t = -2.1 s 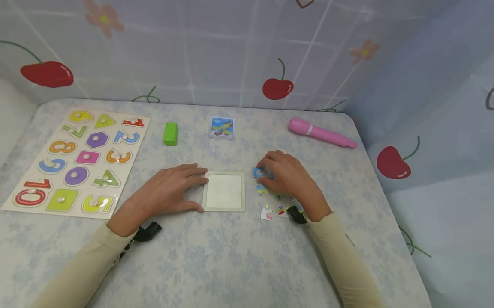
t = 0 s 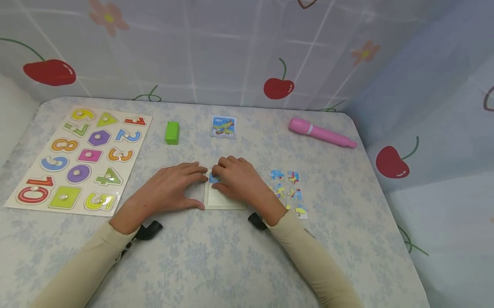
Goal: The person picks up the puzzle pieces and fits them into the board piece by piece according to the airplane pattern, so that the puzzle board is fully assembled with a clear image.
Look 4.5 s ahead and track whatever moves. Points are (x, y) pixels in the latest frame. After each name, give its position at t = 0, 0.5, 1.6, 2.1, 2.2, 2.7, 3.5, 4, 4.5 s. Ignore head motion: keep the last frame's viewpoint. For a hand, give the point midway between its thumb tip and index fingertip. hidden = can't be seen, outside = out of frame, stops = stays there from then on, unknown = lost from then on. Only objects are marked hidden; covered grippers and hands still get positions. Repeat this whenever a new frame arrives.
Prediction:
blue jigsaw piece with red spot: (277, 175) (277, 175) hidden (277, 174) (277, 174) (277, 175) (260, 171) (243, 172) (230, 174)
right hand: (216, 182) (220, 178) (259, 172) (270, 175) (272, 176) (276, 176) (260, 173) (242, 174) (230, 176)

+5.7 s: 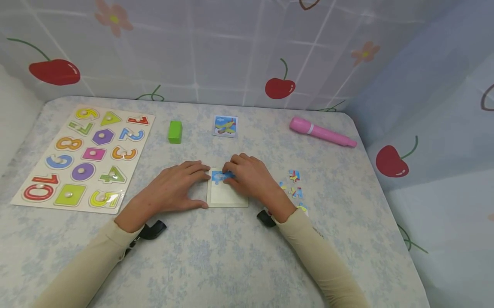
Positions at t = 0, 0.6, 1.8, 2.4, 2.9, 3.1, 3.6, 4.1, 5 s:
blue jigsaw piece with airplane tail: (294, 175) (294, 175) (294, 175) (294, 175) (295, 174) (295, 174) (294, 175) (285, 174) (262, 173)
right hand: (226, 178) (228, 178) (266, 169) (284, 171) (294, 174) (297, 176) (296, 176) (286, 175) (263, 175)

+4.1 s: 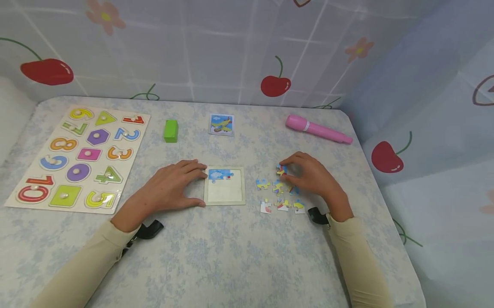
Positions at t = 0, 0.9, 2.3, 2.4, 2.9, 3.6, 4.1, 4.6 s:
blue jigsaw piece with airplane tail: (282, 171) (259, 170) (237, 175) stops
right hand: (283, 173) (260, 173) (237, 178) (237, 179) (246, 175) (260, 183) stops

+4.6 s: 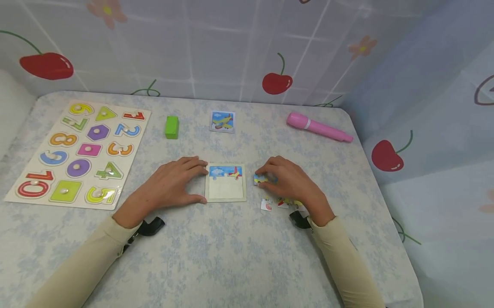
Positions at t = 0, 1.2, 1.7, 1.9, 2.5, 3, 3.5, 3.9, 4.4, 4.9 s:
blue and yellow airplane nose jigsaw piece: (260, 180) (228, 180) (218, 182) stops
right hand: (261, 182) (230, 182) (219, 182) (218, 183) (216, 184) (231, 178) (250, 177) (262, 179) (274, 183) (279, 186)

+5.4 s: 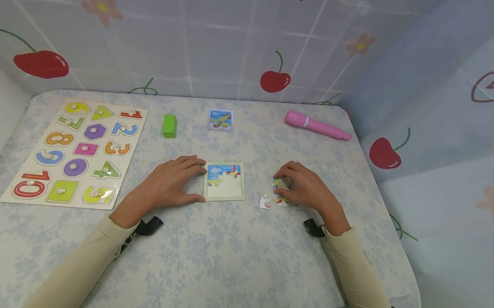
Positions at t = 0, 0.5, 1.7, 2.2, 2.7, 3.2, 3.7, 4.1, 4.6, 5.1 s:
yellow airplane body jigsaw piece: (279, 183) (274, 180) (238, 179) (229, 179) (225, 180) stops
right hand: (278, 187) (273, 184) (238, 182) (228, 183) (225, 184) (224, 185) (225, 184) (237, 178) (257, 179) (279, 181)

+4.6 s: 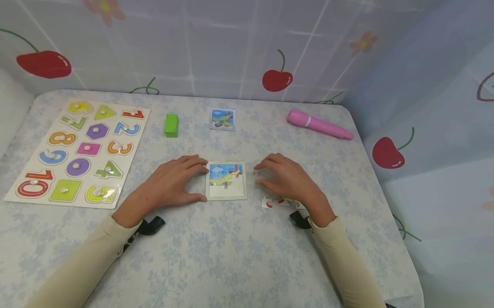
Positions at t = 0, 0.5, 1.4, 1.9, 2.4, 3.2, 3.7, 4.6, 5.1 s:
light blue airplane wing jigsaw piece: hidden hidden (295, 185) (293, 184) (282, 182) (255, 177) (243, 178) (238, 181) (237, 181)
right hand: (259, 178) (281, 181) (298, 188) (296, 187) (285, 185) (259, 180) (247, 180) (240, 183) (241, 183)

